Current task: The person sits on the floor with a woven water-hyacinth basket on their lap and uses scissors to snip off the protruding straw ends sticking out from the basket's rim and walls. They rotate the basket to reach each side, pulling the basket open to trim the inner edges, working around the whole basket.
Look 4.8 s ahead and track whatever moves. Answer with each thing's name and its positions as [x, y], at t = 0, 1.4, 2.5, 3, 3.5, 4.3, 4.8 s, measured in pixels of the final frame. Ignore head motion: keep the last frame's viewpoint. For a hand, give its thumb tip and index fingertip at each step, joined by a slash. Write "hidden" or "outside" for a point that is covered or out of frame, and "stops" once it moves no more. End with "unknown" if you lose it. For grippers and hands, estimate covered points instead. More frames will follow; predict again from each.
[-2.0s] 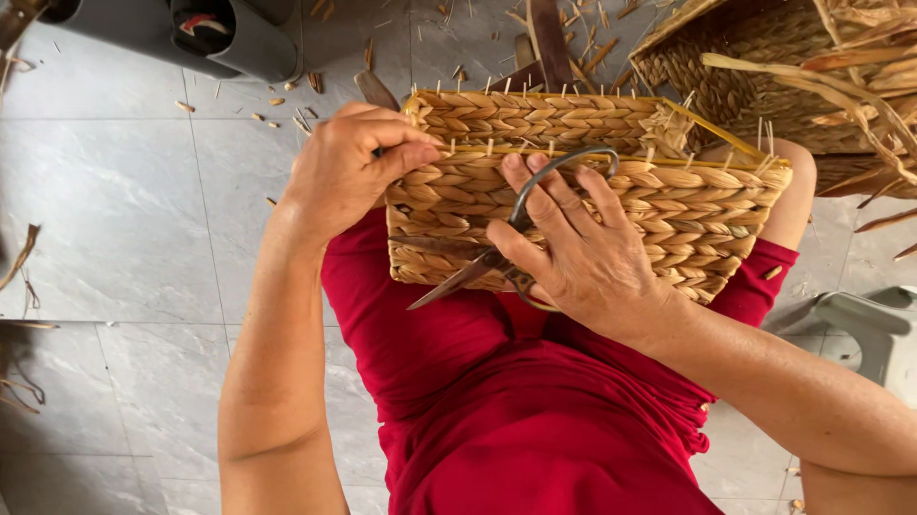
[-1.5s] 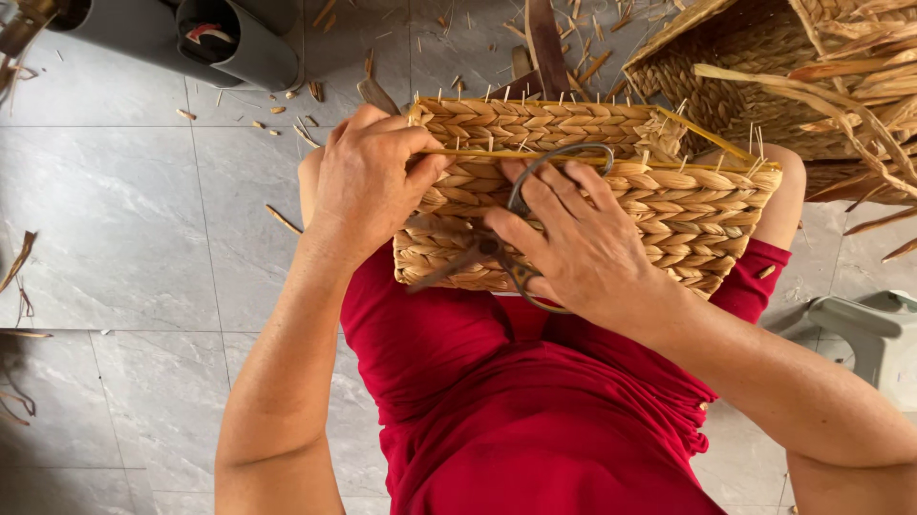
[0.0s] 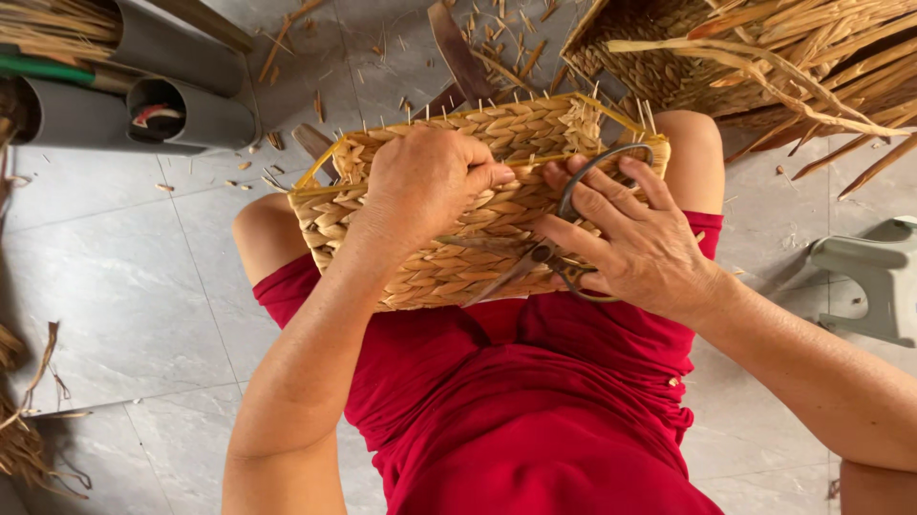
woven basket with yellow wire rim: [480, 203] [479, 205] [500, 217] [479, 235] [502, 277] [496, 287] [476, 318]
metal scissors with loop handles: [546, 250] [599, 228] [713, 219] [705, 234] [791, 224] [655, 322] [736, 337]
left hand: [509, 176]/[487, 180] [600, 165]/[582, 166] [346, 151]/[330, 171] [542, 151]/[518, 131] [484, 221]/[482, 224] [317, 263]/[341, 292] [354, 327]/[363, 294]
right hand: [581, 271]/[544, 221] [631, 265]/[603, 194] [647, 238]/[717, 194] [641, 242]/[713, 191] [749, 250]/[779, 187] [607, 359]/[649, 296] [672, 376]/[725, 312]

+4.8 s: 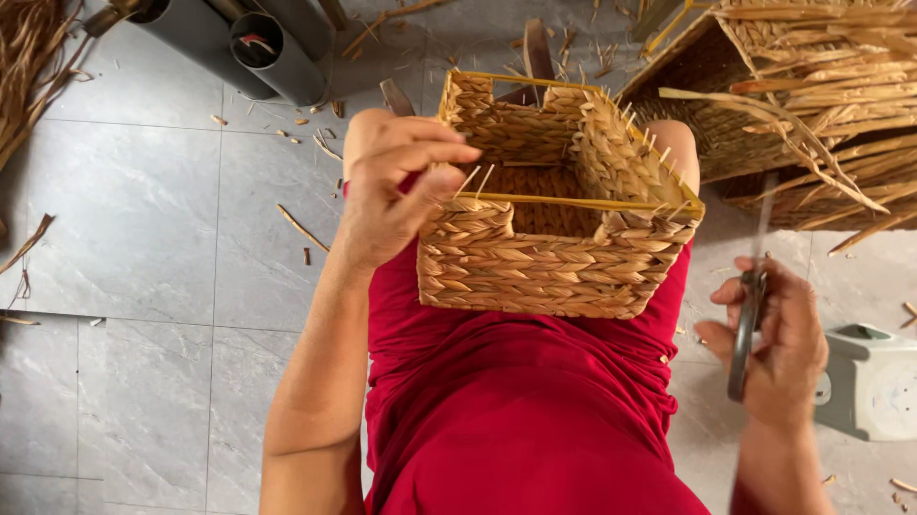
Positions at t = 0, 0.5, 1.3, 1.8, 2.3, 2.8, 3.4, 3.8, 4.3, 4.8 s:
woven basket with yellow wire rim: [556, 197] [539, 196] [541, 194] [541, 194] [544, 197] [556, 193] [548, 194] [542, 187] [553, 205] [572, 185]
metal scissors with loop handles: [754, 283] [610, 209] [637, 175] [767, 260] [715, 234] [749, 230] [629, 312] [608, 295] [650, 322] [722, 328]
left hand: [455, 175]/[464, 159] [489, 176]/[486, 156] [416, 110]/[396, 54] [555, 251]/[563, 233] [608, 266]/[639, 220] [615, 238]/[635, 204] [639, 226]/[632, 221] [628, 229]/[608, 225] [625, 227]/[629, 214] [470, 121]/[478, 90]
right hand: [691, 316]/[746, 264] [611, 277]/[613, 185] [631, 243]/[643, 165] [754, 341]/[768, 249] [710, 309]/[720, 219] [722, 279]/[751, 217] [652, 353]/[633, 282] [621, 321]/[620, 265] [630, 344]/[675, 293] [660, 351]/[717, 294]

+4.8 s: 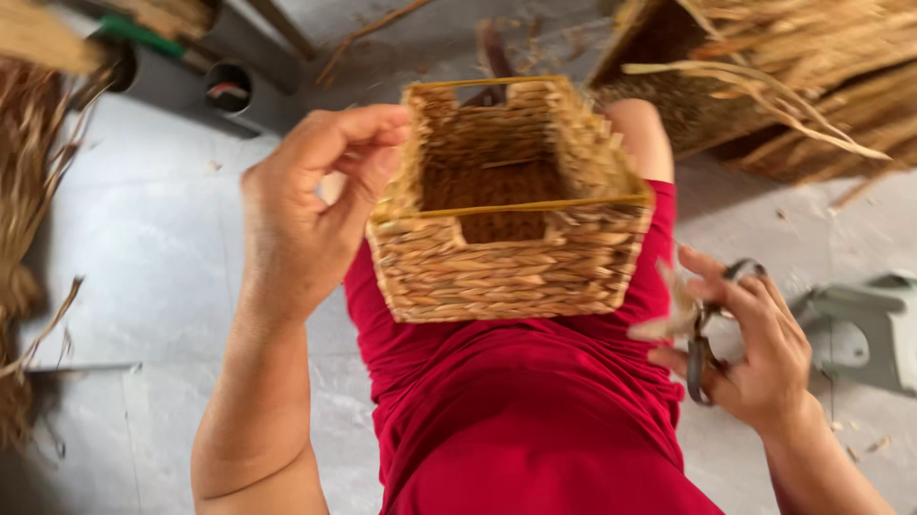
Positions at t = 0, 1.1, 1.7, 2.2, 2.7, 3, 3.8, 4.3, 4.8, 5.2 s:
woven basket with yellow wire rim: [509, 200] [469, 189] [485, 204] [490, 204] [489, 194] [499, 205] [493, 207] [494, 211] [494, 213] [503, 215]
metal scissors with loop handles: [702, 318] [404, 270] [406, 274] [405, 293] [665, 301] [672, 275] [580, 307] [540, 281] [616, 308] [646, 321]
left hand: [392, 153]/[393, 122] [392, 214]/[376, 214] [393, 213]/[379, 213] [386, 216]/[398, 211] [390, 189]/[387, 183] [430, 211]/[418, 212] [422, 274]/[413, 272] [433, 275]/[421, 270] [425, 278]/[439, 259] [462, 276]/[477, 257]
right hand: [643, 348]/[692, 282] [426, 275]/[395, 250] [430, 275]/[402, 258] [440, 287]/[399, 265] [602, 315]/[661, 259] [628, 306]/[664, 266] [585, 343]/[585, 284] [589, 321]/[536, 260] [629, 330]/[620, 281] [678, 347]/[655, 300]

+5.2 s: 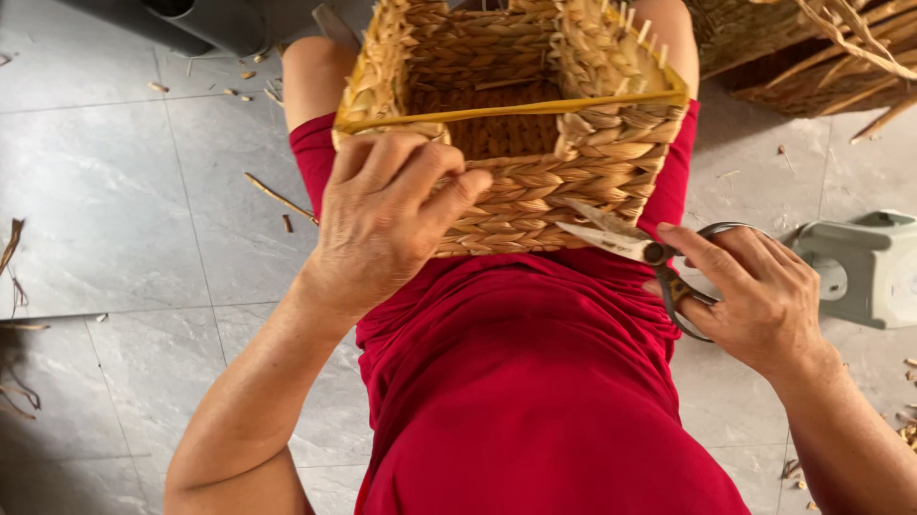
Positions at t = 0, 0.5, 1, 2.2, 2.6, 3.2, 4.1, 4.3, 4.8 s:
woven basket with yellow wire rim: [513, 122] [516, 128] [516, 125] [509, 131] [509, 131] [525, 127] [693, 20] [634, 61] [527, 67]
metal scissors with loop handles: [658, 253] [599, 228] [563, 234] [674, 222] [727, 178] [717, 232] outside [832, 130] [705, 138]
left hand: [463, 198]/[481, 175] [462, 184]/[464, 173] [461, 157]/[454, 156] [584, 168]/[577, 169] [288, 37]/[328, 58] [392, 216]/[367, 129] [398, 234]/[372, 173] [432, 160]/[411, 82] [536, 226]/[521, 213]
right hand: [688, 280]/[672, 229] [635, 268]/[613, 207] [605, 275]/[581, 214] [688, 230]/[696, 195] [693, 222]/[717, 165] [680, 283]/[700, 216] [753, 182]/[885, 145] [731, 170]/[812, 114] [661, 152]/[686, 98]

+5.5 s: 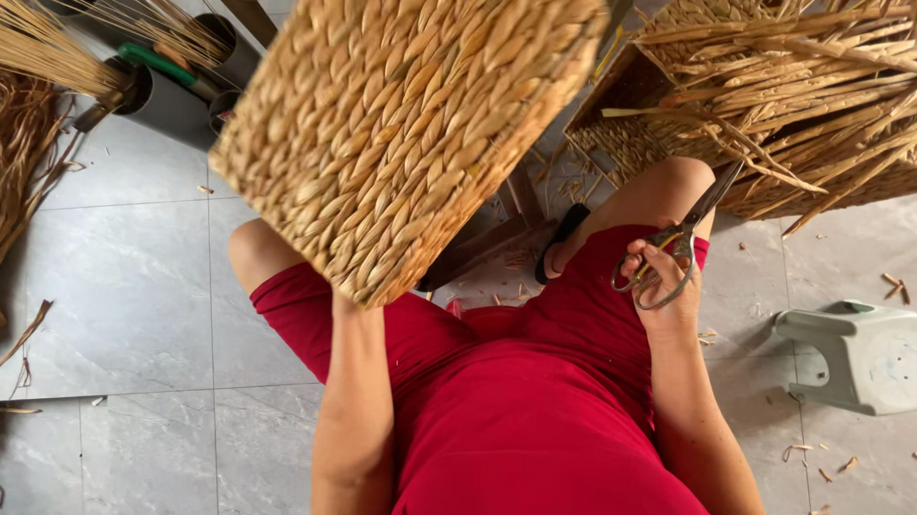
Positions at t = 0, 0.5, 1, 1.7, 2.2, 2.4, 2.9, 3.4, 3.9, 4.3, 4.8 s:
woven basket with yellow wire rim: [408, 122] [358, 106] [504, 268] [541, 230] [527, 223] [505, 202] [507, 195] [505, 197] [489, 192] stops
metal scissors with loop handles: [683, 232] [683, 235] [758, 240] [757, 278] [824, 192] [757, 243] [719, 258] [717, 267] [747, 297] [649, 306] [619, 282]
left hand: [349, 193]/[365, 182] [278, 197]/[305, 160] [446, 393]/[476, 401] [427, 397]/[431, 385] [386, 352]/[398, 353] [335, 282]/[342, 291] [475, 257]/[493, 238] [519, 246]/[533, 237] [543, 242]/[544, 236] [536, 237]/[538, 234] [532, 235]/[532, 231]
right hand: [645, 234]/[663, 205] [649, 238]/[665, 209] [780, 275]/[710, 214] [776, 237]/[752, 188] [759, 213]/[805, 167] [681, 266]/[736, 227] [670, 279]/[708, 254] [668, 286]/[704, 253] [700, 315]/[742, 279] [679, 373]/[670, 298] [638, 334]/[633, 273]

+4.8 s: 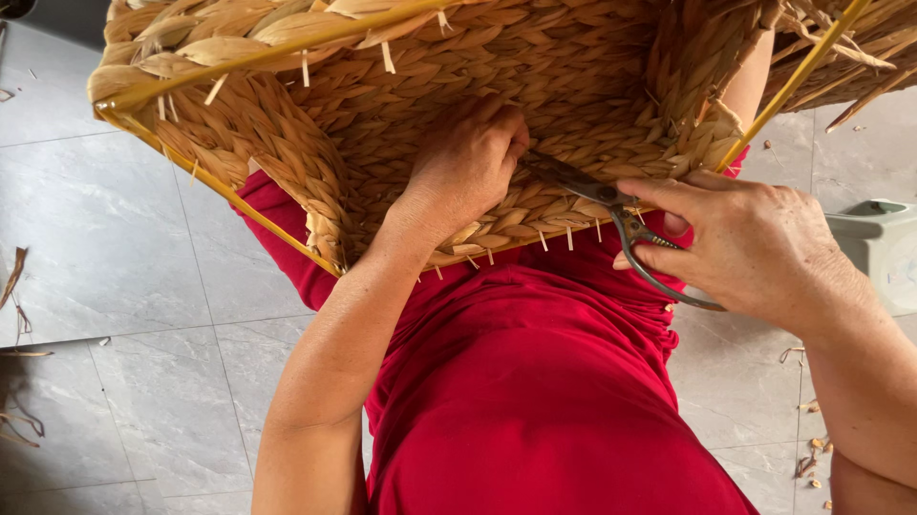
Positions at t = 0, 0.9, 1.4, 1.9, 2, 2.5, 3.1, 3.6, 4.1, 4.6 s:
woven basket with yellow wire rim: [466, 100] [451, 109] [445, 98] [453, 102] [458, 101] [481, 103] [478, 101] [488, 100] [479, 100] [479, 100]
metal scissors with loop handles: [613, 197] [616, 244] [700, 215] [664, 199] [665, 198] [680, 212] [700, 203] [582, 257] [601, 272] [602, 274]
left hand: [514, 147]/[515, 143] [505, 114]/[508, 109] [581, 153]/[590, 147] [589, 152]/[596, 143] [590, 150]/[599, 141] [310, 245]/[313, 244] [468, 263]/[465, 222] [480, 244]/[463, 239] [396, 281]/[375, 289] [335, 236]/[262, 183]
right hand: [631, 255]/[629, 186] [645, 307]/[635, 232] [714, 292]/[723, 206] [681, 261]/[683, 192] [686, 261]/[684, 192] [701, 270]/[698, 206] [729, 259]/[719, 184] [629, 318]/[585, 233] [649, 326]/[603, 250] [660, 319]/[609, 257]

